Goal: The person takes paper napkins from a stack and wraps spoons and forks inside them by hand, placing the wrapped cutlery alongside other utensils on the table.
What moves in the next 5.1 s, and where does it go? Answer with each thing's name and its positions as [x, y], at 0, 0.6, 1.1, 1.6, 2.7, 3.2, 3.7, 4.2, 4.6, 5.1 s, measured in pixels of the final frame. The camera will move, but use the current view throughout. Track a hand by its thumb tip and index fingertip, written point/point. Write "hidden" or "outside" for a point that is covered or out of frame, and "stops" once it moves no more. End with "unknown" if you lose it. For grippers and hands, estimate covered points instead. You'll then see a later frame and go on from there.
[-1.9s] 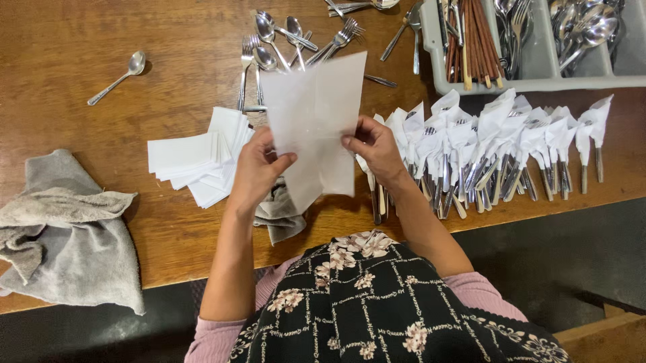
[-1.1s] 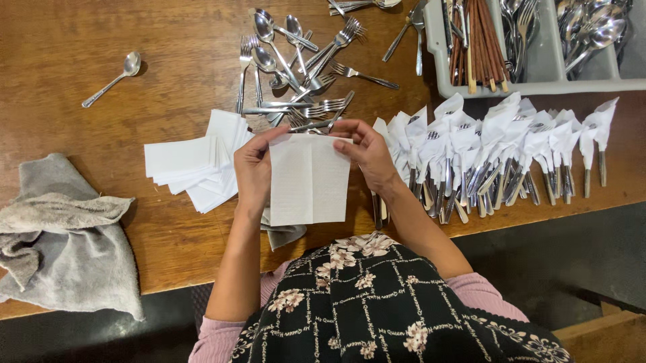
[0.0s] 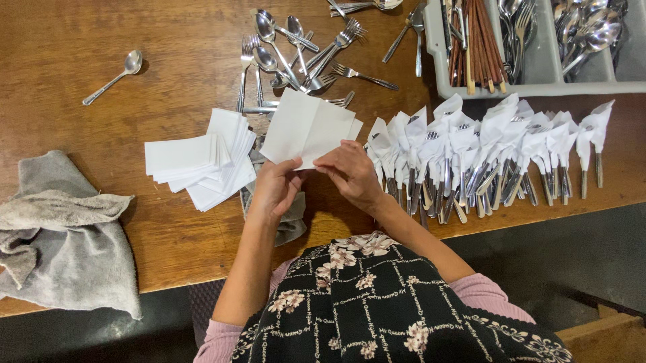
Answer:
white paper napkin: [308, 129] [292, 133] [282, 130] [279, 126] [301, 97] [290, 110] [273, 140] [276, 146] [278, 135] [301, 119]
steel spoon: [291, 35] [291, 35] [291, 35] [291, 35] [303, 106] [295, 115] [283, 154] [282, 167] [288, 155] [299, 146]
steel fork: [364, 77] [364, 77] [364, 77] [364, 77] [364, 77] [364, 77] [364, 77] [360, 80] [357, 73] [302, 139]
left hand: [297, 159]/[298, 145] [292, 166]/[294, 152] [273, 154]/[279, 148] [269, 150]/[271, 140] [294, 135]/[289, 117] [270, 135]/[278, 127] [272, 142]/[270, 135] [267, 145]/[273, 145] [257, 135]/[271, 129] [263, 123]/[294, 117]
right hand: [320, 169]/[318, 163] [302, 150]/[301, 127] [318, 116]/[319, 111] [313, 45]/[312, 38] [326, 131]/[326, 130] [324, 137]/[325, 136] [306, 167]/[303, 159] [370, 90]/[368, 75] [362, 86]/[360, 76] [326, 158]/[314, 137]

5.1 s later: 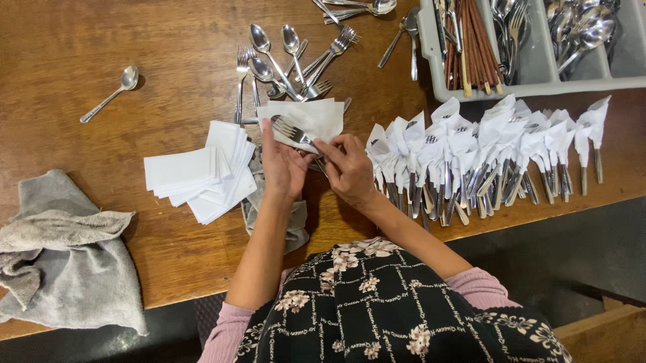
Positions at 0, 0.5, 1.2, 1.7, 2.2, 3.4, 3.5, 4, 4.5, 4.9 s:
white paper napkin: [303, 122] [297, 120] [280, 135] [296, 124] [281, 109] [307, 104] [314, 105] [346, 121] [383, 128] [398, 132]
steel spoon: [303, 148] [303, 148] [299, 152] [312, 143] [306, 139] [321, 139] [327, 137] [357, 152] [382, 162] hidden
steel fork: [306, 141] [298, 138] [297, 149] [311, 142] [305, 137] [323, 137] [328, 135] [360, 149] [384, 159] hidden
left hand: [266, 127]/[296, 121] [290, 129]/[294, 120] [282, 121]/[287, 108] [315, 142]/[326, 135] [309, 138]/[319, 139] [321, 138]/[333, 142] [328, 137]/[338, 142] [358, 145]/[363, 150] [384, 157]/[387, 164] [273, 138]/[275, 126]
right hand: [329, 159]/[317, 139] [327, 164]/[322, 151] [313, 176]/[309, 159] [327, 155]/[318, 146] [330, 153]/[315, 147] [341, 161]/[334, 172] [346, 163]/[331, 172] [362, 171]/[361, 166] [386, 167]/[389, 163] [397, 163]/[404, 148]

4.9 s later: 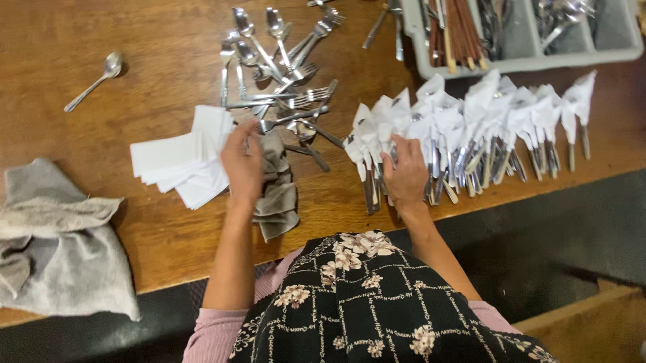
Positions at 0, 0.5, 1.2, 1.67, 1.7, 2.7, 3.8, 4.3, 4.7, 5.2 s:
white paper napkin: [165, 153] [162, 164] [286, 129] [306, 143] [306, 143] [311, 137] [312, 113] [310, 161] [316, 175] [323, 150]
left hand: [254, 135]/[254, 123] [197, 169]/[189, 163] [271, 128]/[282, 125] [313, 140]/[287, 112] [311, 140]/[286, 111] [265, 136]/[264, 146] [298, 135]/[304, 131] [277, 132]/[281, 127] [279, 134]/[286, 129] [256, 129]/[276, 143]
right hand: [383, 154]/[390, 139] [302, 148]/[299, 128] [314, 146]/[307, 128] [317, 150]/[330, 157] [316, 153]/[329, 160] [331, 145]/[341, 146] [334, 135]/[339, 117] [349, 138]/[342, 133] [369, 118]/[344, 116] [353, 125]/[349, 121]

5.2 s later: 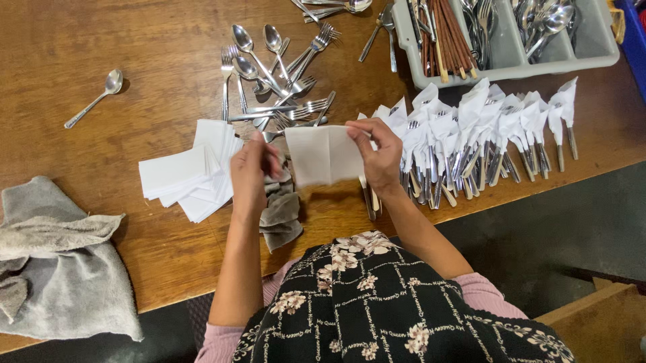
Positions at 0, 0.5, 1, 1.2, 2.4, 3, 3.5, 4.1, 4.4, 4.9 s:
white paper napkin: [325, 154] [304, 124] [301, 127] [296, 128] [275, 125] [279, 112] [292, 118] [284, 140] [277, 146] [265, 148]
steel spoon: [392, 40] [392, 40] [392, 40] [392, 40] [362, 57] [289, 130] [292, 133] [288, 157] [281, 171] [271, 166]
left hand: [258, 135]/[277, 149] [291, 156]/[296, 149] [288, 165]/[294, 157] [294, 166]/[294, 153] [268, 152]/[269, 142] [279, 147]/[274, 133] [287, 154]/[282, 141] [273, 166]/[274, 156] [275, 158]/[275, 150] [259, 158]/[262, 152]
right hand: [352, 130]/[349, 127] [322, 176]/[312, 172] [309, 156]/[305, 148] [304, 154]/[299, 148] [353, 86]/[364, 66] [310, 150]/[311, 149] [313, 151]/[316, 148] [307, 165]/[308, 161] [300, 176]/[297, 168] [310, 68]/[326, 73]

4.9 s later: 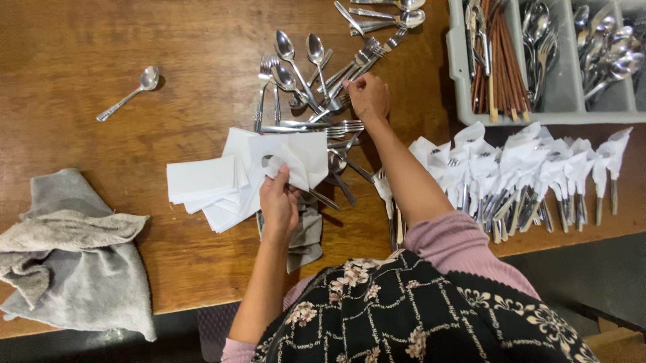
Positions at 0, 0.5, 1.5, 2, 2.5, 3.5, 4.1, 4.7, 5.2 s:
white paper napkin: [291, 158] [292, 151] [313, 137] [305, 146] [310, 138] [300, 127] [317, 124] [388, 146] [427, 161]
steel spoon: [300, 184] [296, 171] [320, 179] [322, 182] [331, 176] [325, 167] [337, 169] [403, 191] [446, 204]
steel fork: [355, 69] [368, 38] [314, 162] [318, 171] [327, 168] [320, 158] [330, 160] [392, 184] [430, 198]
left hand: [284, 168]/[287, 162] [277, 159]/[285, 155] [308, 149]/[314, 145] [312, 154]/[313, 145] [312, 155]/[321, 143] [323, 159]/[332, 164] [337, 158]/[343, 163] [393, 175]/[397, 184] [435, 191]/[429, 204]
right hand: [344, 81]/[358, 87] [364, 64]/[365, 64] [334, 187]/[328, 168] [342, 186]/[340, 179] [343, 178]/[337, 163] [330, 190]/[324, 174] [347, 191]/[343, 175] [399, 197]/[391, 195] [423, 204]/[416, 201]

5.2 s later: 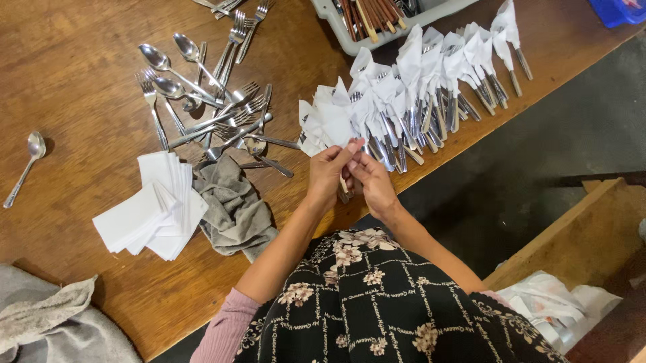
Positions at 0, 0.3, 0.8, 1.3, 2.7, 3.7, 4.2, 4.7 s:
white paper napkin: [334, 121] [360, 100] [360, 100] hidden hidden hidden hidden hidden
steel spoon: [352, 156] [378, 139] hidden hidden hidden hidden hidden hidden
steel fork: [351, 154] [377, 137] hidden hidden hidden hidden hidden hidden
white paper napkin: hidden hidden [109, 226] [117, 222] [150, 224] [227, 173] [240, 163] [241, 197]
folded white paper napkin: hidden hidden hidden hidden hidden [193, 192] [108, 259] [108, 259]
left hand: [350, 147]/[351, 161] [355, 145]/[359, 138] [211, 177]/[212, 167] [150, 213]/[138, 199] [183, 209]/[178, 198] [172, 174]/[174, 169] [215, 191]/[191, 171] [220, 167]/[224, 157]
right hand: [348, 163]/[342, 163] [371, 142]/[372, 141] [366, 120]/[373, 114] [272, 136]/[270, 122] [241, 170]/[235, 164] [244, 151]/[239, 141] [248, 129]/[261, 132] [247, 146]/[249, 147]

